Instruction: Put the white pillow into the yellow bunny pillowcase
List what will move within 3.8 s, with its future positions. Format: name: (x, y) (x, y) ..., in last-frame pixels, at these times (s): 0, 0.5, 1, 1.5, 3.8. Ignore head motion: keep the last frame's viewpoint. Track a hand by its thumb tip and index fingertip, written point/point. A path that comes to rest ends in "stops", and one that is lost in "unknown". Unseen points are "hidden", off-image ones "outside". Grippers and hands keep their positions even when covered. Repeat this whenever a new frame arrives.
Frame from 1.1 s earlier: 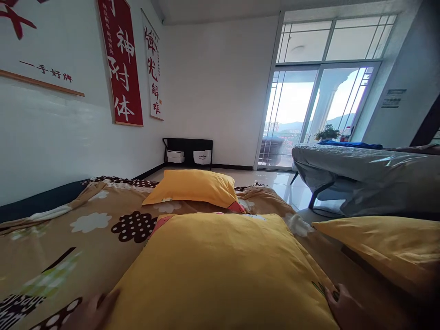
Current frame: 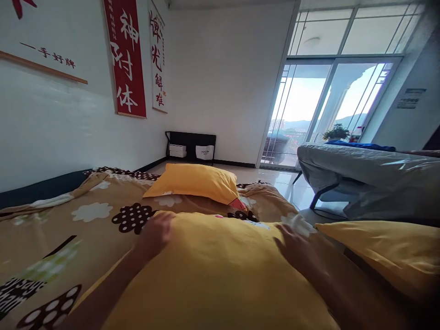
pillow in yellow bunny pillowcase: (219, 273) (216, 267) (213, 270) (215, 267) (180, 243)
left hand: (168, 225)/(173, 218) (206, 230)/(202, 226) (171, 224)/(170, 219) (165, 219)/(163, 214) (135, 233)/(138, 222)

